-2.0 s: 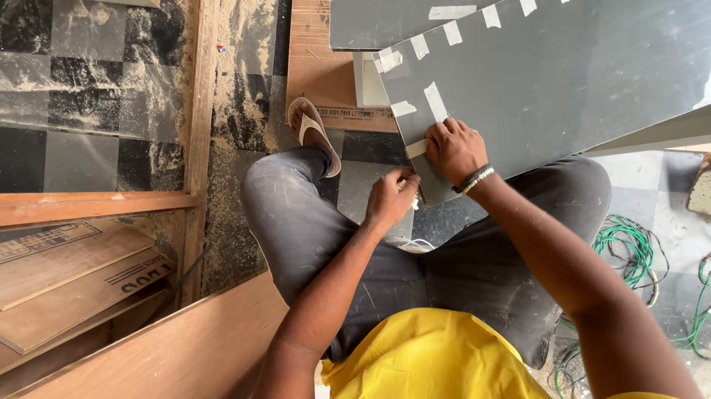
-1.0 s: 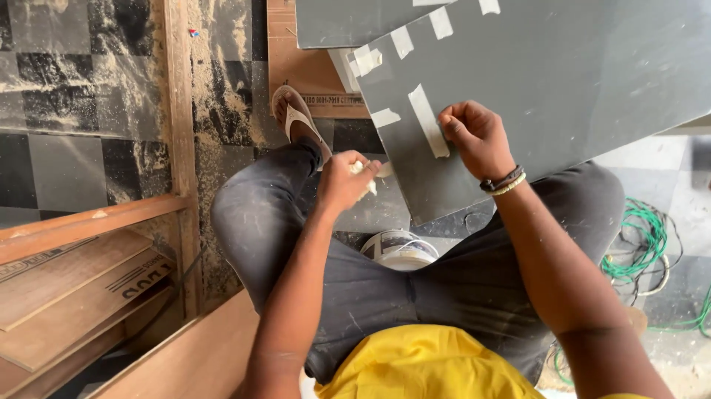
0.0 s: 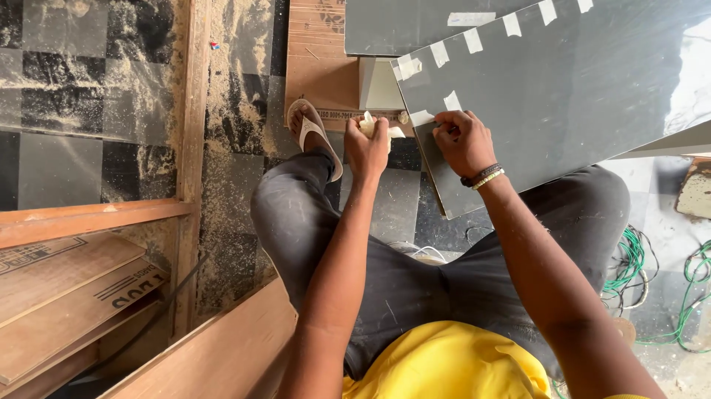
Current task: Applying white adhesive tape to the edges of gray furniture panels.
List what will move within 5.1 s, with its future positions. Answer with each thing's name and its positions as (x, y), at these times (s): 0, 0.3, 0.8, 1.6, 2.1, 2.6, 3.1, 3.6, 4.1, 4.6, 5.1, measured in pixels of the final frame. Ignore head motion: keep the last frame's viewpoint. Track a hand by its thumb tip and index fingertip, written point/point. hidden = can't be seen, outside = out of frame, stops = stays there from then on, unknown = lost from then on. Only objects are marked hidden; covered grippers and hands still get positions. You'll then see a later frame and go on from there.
crumpled ball of white masking tape: (370, 127) (404, 141) (385, 132) (400, 128) (387, 154) (401, 163) (407, 158) (423, 172) (413, 171) (425, 163) (437, 160)
left hand: (382, 118)/(371, 119) (415, 142)/(411, 139) (400, 125)/(393, 129) (415, 134)/(402, 109) (396, 134)/(392, 134) (420, 152)/(410, 150) (430, 154)/(420, 153) (450, 172)/(439, 163) (409, 145)/(411, 148) (380, 154)/(413, 131) (377, 161)/(421, 128)
right hand: (439, 130)/(439, 120) (431, 140)/(428, 122) (429, 128)/(433, 117) (413, 124)/(413, 122) (458, 159)/(451, 155) (437, 169)/(446, 124) (444, 181)/(441, 142) (465, 150)/(458, 143) (434, 176)/(430, 159) (408, 216)/(443, 141) (421, 183)/(445, 137)

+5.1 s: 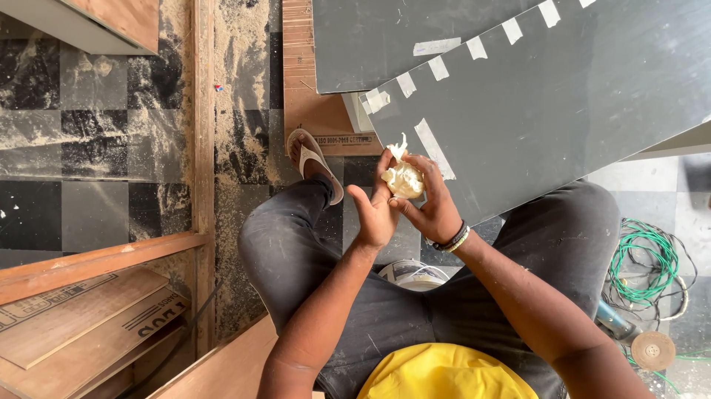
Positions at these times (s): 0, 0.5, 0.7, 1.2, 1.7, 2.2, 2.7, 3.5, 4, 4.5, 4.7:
crumpled ball of white masking tape: (403, 181) (431, 201) (431, 196) (426, 197) (427, 197) (406, 214) (415, 213) (381, 189) (391, 179) (377, 171) (362, 167)
left hand: (343, 189)/(389, 150) (381, 162)/(392, 172) (400, 180)/(406, 175) (407, 182)/(413, 177) (404, 183)/(417, 180) (383, 179)/(419, 172) (400, 194)/(430, 167) (377, 172)/(389, 167) (361, 167)/(399, 167) (359, 158)/(385, 154) (354, 155)/(365, 149)
right hand: (389, 205)/(407, 158) (450, 195)/(417, 182) (447, 193)/(421, 165) (432, 195)/(416, 180) (428, 198)/(417, 184) (411, 207)/(394, 194) (424, 199)/(411, 192) (385, 219)/(386, 195) (397, 198)/(400, 191) (388, 219)/(385, 192) (391, 208)/(388, 191)

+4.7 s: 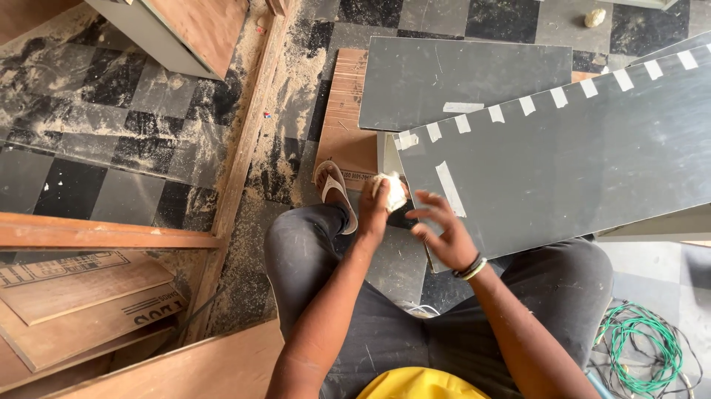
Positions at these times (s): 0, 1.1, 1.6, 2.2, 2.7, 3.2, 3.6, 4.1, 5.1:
long gray laminated panel: (569, 158) (603, 163) (603, 164) (591, 163) (574, 156) (569, 148) (549, 136) (560, 159) (550, 152)
crumpled ball of white masking tape: (390, 193) (396, 226) (397, 256) (395, 278) (396, 287) (397, 278) (394, 285) (385, 269) (359, 228)
left hand: (385, 180)/(395, 178) (414, 204)/(411, 208) (422, 243)/(412, 249) (421, 270)/(412, 264) (420, 278)/(413, 266) (419, 262)/(410, 250) (416, 266)/(409, 262) (407, 252)/(394, 254) (381, 223)/(364, 211)
right hand: (412, 231)/(412, 215) (555, 217)/(576, 226) (560, 220)/(585, 226) (548, 219)/(572, 221) (541, 211)/(566, 210) (543, 206)/(562, 207) (549, 205)/(571, 206) (455, 235)/(454, 228) (446, 207)/(444, 200)

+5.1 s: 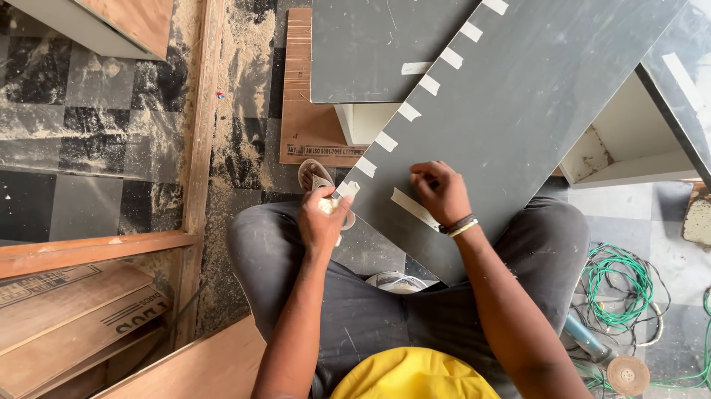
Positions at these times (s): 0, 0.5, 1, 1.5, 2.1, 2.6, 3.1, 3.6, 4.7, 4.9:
crumpled ball of white masking tape: (329, 207) (338, 199) hidden hidden hidden (314, 211) (321, 207) (339, 210) (347, 246) (359, 242)
left hand: (351, 200)/(332, 189) (355, 205)/(337, 180) (353, 199)/(343, 184) (341, 182)/(335, 180) (350, 195)/(347, 194) (318, 188)/(317, 188) (330, 186)/(330, 188) (345, 182)/(345, 191) (372, 237)/(370, 236) (380, 225)/(378, 222)
right hand: (415, 176)/(413, 169) (404, 185)/(402, 181) (402, 186)/(403, 177) (400, 191)/(402, 181) (401, 192)/(398, 180) (399, 196)/(399, 188) (398, 194)/(394, 185) (401, 199)/(402, 190) (394, 206)/(393, 190) (375, 236)/(369, 221)

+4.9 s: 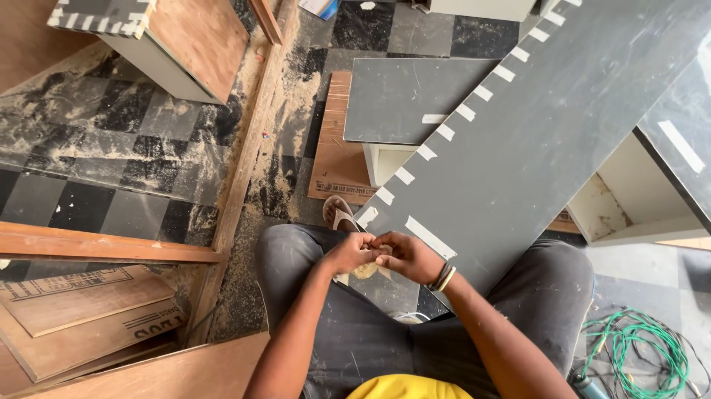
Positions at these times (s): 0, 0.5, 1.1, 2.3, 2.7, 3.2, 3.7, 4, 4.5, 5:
crumpled ball of white masking tape: (364, 267) (373, 254) (385, 224) (371, 258) (370, 262) (366, 263) (363, 247) (362, 247) (330, 195) (347, 227)
left hand: (384, 252)/(384, 251) (372, 233)/(398, 229) (353, 236)/(383, 215) (371, 251)/(396, 226) (371, 256)/(397, 234) (363, 257)/(396, 241) (361, 238)/(376, 208) (366, 241)/(383, 223) (305, 171)/(338, 181) (360, 228)/(362, 216)
right hand: (379, 260)/(374, 246) (403, 239)/(405, 233) (387, 218)/(380, 210) (388, 234)/(381, 220) (378, 242)/(376, 235) (375, 248)/(373, 240) (387, 238)/(381, 234) (379, 250)/(380, 236) (385, 248)/(388, 237) (389, 247)/(391, 227)

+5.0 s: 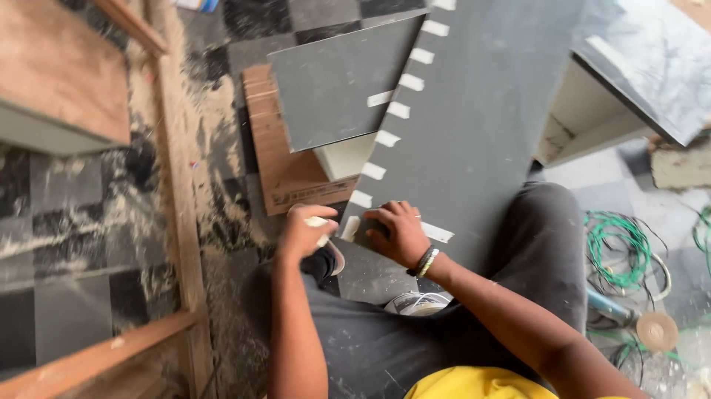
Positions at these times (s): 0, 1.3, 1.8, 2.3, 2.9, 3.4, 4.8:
crumpled ball of white masking tape: (319, 229) (322, 214) (314, 218) (323, 215) (318, 216) (311, 208) (385, 193)
left hand: (333, 226)/(332, 213) (337, 208)/(327, 198) (337, 208)/(321, 198) (342, 205)/(326, 197) (337, 204)/(321, 193) (316, 191)/(317, 179) (379, 204)/(382, 172)
right hand: (369, 237)/(366, 217) (355, 235)/(357, 234) (344, 230)/(330, 242) (342, 228)/(326, 244) (344, 242)/(335, 258) (344, 278)/(341, 277) (388, 218)/(392, 181)

